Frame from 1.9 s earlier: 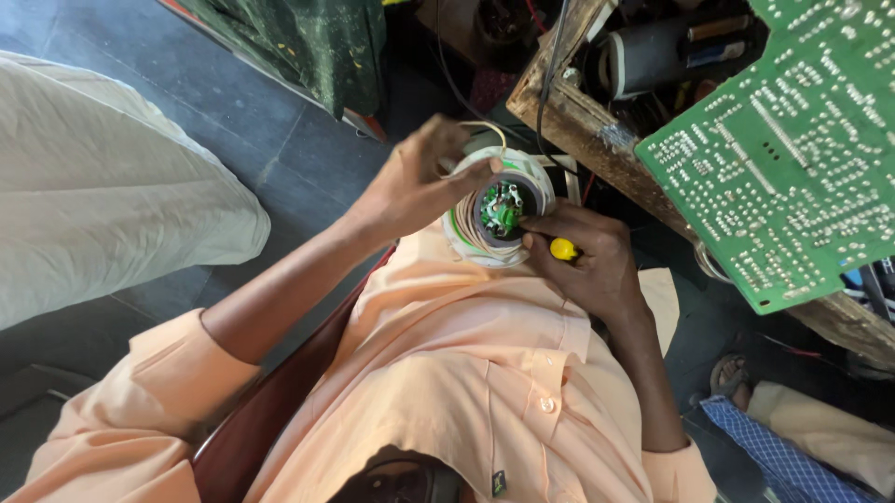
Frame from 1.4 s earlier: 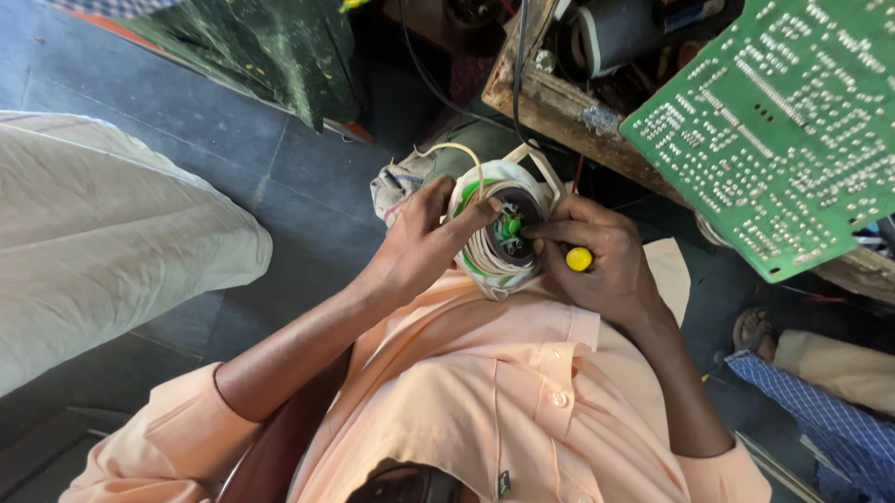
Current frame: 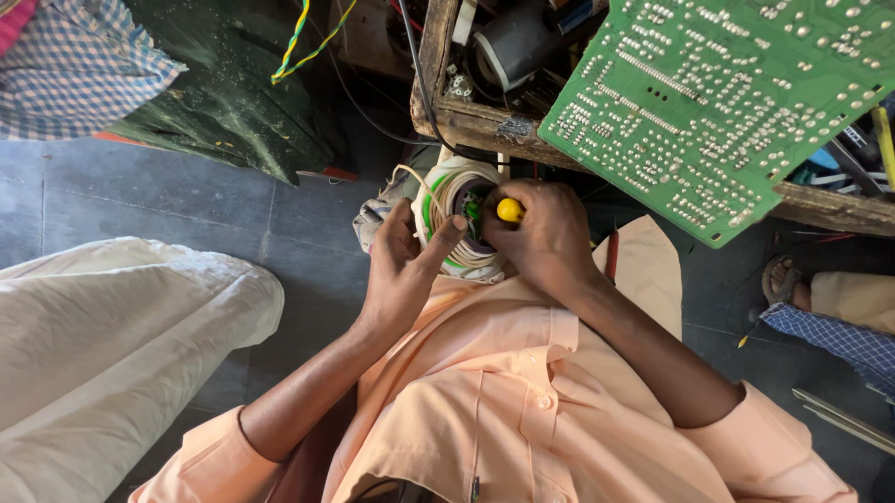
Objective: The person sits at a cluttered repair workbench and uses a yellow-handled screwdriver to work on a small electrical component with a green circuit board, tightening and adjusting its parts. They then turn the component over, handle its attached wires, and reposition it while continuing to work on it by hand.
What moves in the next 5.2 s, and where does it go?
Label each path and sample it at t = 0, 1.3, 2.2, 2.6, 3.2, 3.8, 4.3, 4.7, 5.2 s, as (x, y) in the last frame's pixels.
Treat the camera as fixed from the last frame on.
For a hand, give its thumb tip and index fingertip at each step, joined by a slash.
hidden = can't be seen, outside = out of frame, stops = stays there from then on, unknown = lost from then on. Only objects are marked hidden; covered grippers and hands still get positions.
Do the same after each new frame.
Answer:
left hand: (459, 221)/(450, 210) (484, 247)/(464, 178) (452, 213)/(406, 198) (478, 211)/(471, 200) (465, 212)/(465, 188) (459, 209)/(459, 198) (461, 224)/(462, 201) (450, 212)/(456, 177) (444, 192)/(423, 168)
right hand: (486, 218)/(496, 213) (492, 213)/(497, 200) (484, 213)/(488, 206) (485, 214)/(486, 204) stops

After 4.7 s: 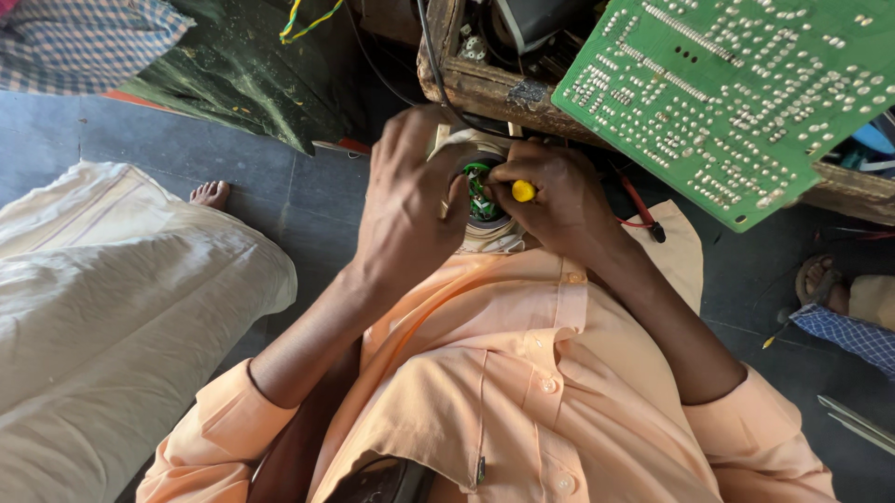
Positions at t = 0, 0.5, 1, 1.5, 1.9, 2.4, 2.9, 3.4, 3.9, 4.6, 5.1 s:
yellow-handled screwdriver: (522, 190) (515, 180) (526, 181) (521, 188) (512, 190) (527, 187) (520, 187) (519, 183) (518, 180) (515, 178) (510, 175)
left hand: (458, 185)/(465, 149) (453, 164)/(432, 139) (469, 145)/(443, 135) (467, 145)/(441, 135) (468, 146)/(443, 131) (470, 144)/(441, 130) (470, 146)/(441, 132) (469, 144)/(440, 131) (473, 140)/(448, 119) (470, 136)/(451, 107) (466, 136)/(454, 104)
right hand: (491, 197)/(488, 183) (490, 196)/(491, 181) (503, 194)/(495, 175) (501, 193)/(491, 174) (503, 197)/(494, 173) (497, 177)/(498, 167) (502, 192)/(498, 177) (499, 183)/(498, 172) (501, 191)/(500, 178) (496, 187)/(498, 177) (492, 181)/(493, 175)

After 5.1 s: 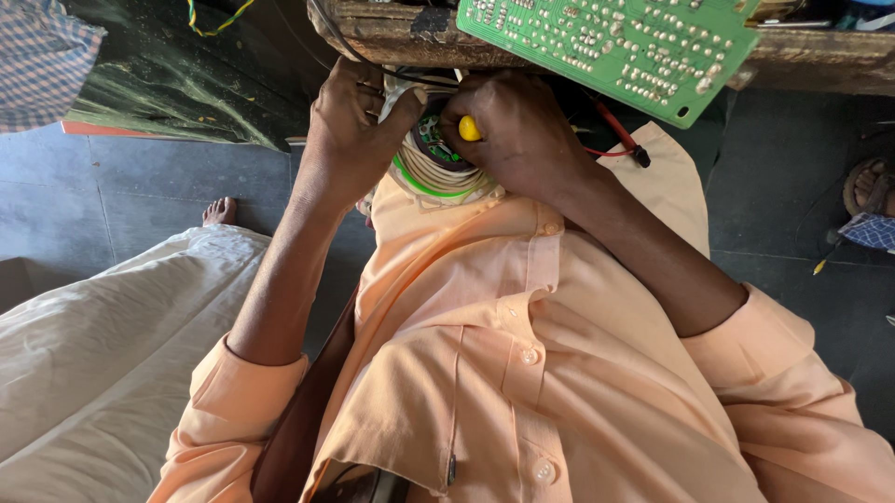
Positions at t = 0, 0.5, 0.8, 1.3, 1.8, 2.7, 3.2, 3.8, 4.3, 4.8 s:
yellow-handled screwdriver: (468, 129) (471, 129) (472, 127) (474, 128) (477, 128) (551, 160) (431, 121) (421, 121) (411, 106) (409, 122)
left hand: (413, 96)/(395, 64) (416, 98)/(395, 73) (416, 97)/(392, 71) (418, 143)/(388, 85) (419, 150)/(395, 93) (442, 141)/(386, 84) (444, 138)/(385, 80) stops
right hand: (451, 139)/(451, 132) (451, 144)/(456, 138) (443, 132)/(451, 124) (440, 133)/(452, 123) (443, 128)/(458, 124) (559, 171)/(583, 129) (431, 132)/(416, 79) (424, 131)/(411, 87) (412, 128)/(390, 51) (409, 149)/(380, 54)

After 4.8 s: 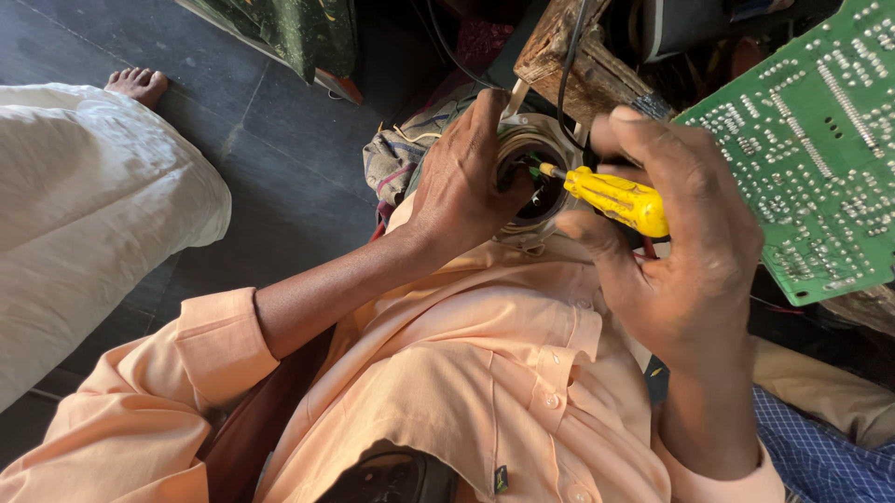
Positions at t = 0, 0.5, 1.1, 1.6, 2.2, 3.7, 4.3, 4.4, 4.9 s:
yellow-handled screwdriver: (598, 191) (606, 190) (603, 191) (601, 190) (602, 184) (622, 199) (624, 200) (618, 205) (617, 213)
right hand: (563, 204)/(632, 133) (571, 194)/(654, 126) (565, 196)/(648, 132) (552, 193)/(651, 127) (568, 189)/(657, 136) (583, 193)/(678, 176) (589, 200)/(668, 190) (584, 200)/(663, 195) (584, 204)/(661, 201)

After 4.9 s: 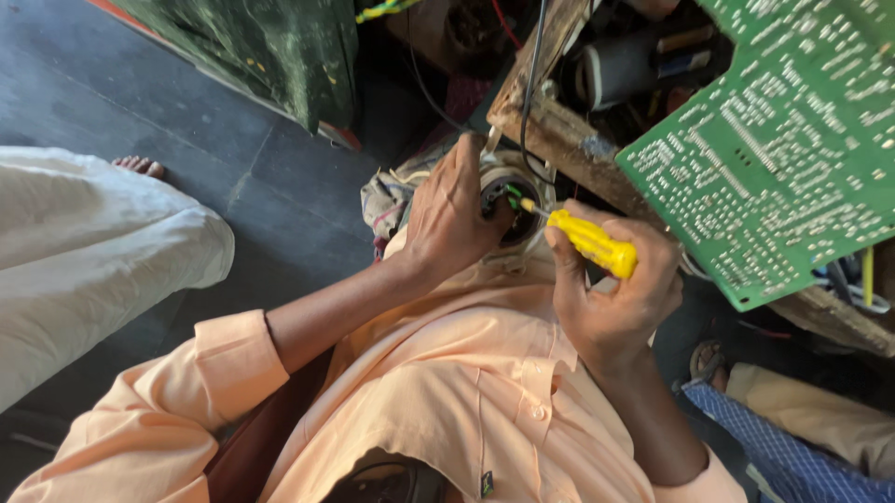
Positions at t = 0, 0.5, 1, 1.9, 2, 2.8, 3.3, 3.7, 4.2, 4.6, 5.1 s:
yellow-handled screwdriver: (579, 235) (574, 236) (552, 229) (547, 224) (543, 216) (562, 216) (641, 280) (647, 279) (636, 284) stops
round white and green extension cord reel: (508, 208) (507, 208) (507, 208) (505, 207) (505, 208) (505, 210) (502, 212) (512, 217) (503, 224) stops
left hand: (508, 204)/(483, 142) (508, 211)/(480, 147) (506, 209)/(480, 146) (506, 211)/(476, 148) (507, 212)/(476, 149) (507, 209)/(477, 146) (495, 199)/(480, 148) (507, 209)/(493, 154) (496, 228)/(475, 163) (492, 238)/(463, 176) (493, 240)/(465, 178)
right hand: (551, 228)/(613, 223) (558, 243)/(630, 206) (553, 239)/(609, 194) (545, 229)/(577, 189) (541, 223)/(585, 186) (559, 226)/(621, 193) (624, 283)/(708, 268) (626, 285)/(707, 265) (618, 288)/(701, 279) (620, 293)/(700, 286) (619, 294)/(699, 290)

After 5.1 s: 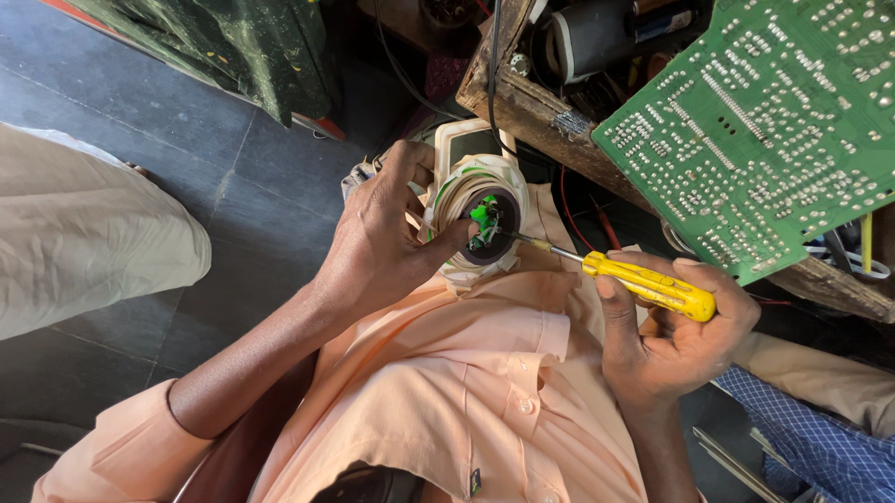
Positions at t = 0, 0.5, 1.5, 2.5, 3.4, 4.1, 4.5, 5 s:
yellow-handled screwdriver: (618, 275) (610, 276) outside (849, 261) (856, 241) stops
left hand: (470, 229)/(436, 165) (468, 229)/(434, 165) (440, 206)/(421, 155) (458, 242)/(427, 177) (469, 251)/(431, 183) (469, 253)/(428, 185) stops
right hand: (604, 278)/(686, 270) (593, 281)/(686, 257) (889, 381)/outside (814, 275)/(840, 269) (493, 231)/(497, 226) (506, 229)/(509, 217) (568, 221)/(560, 235) (525, 235)/(523, 209)

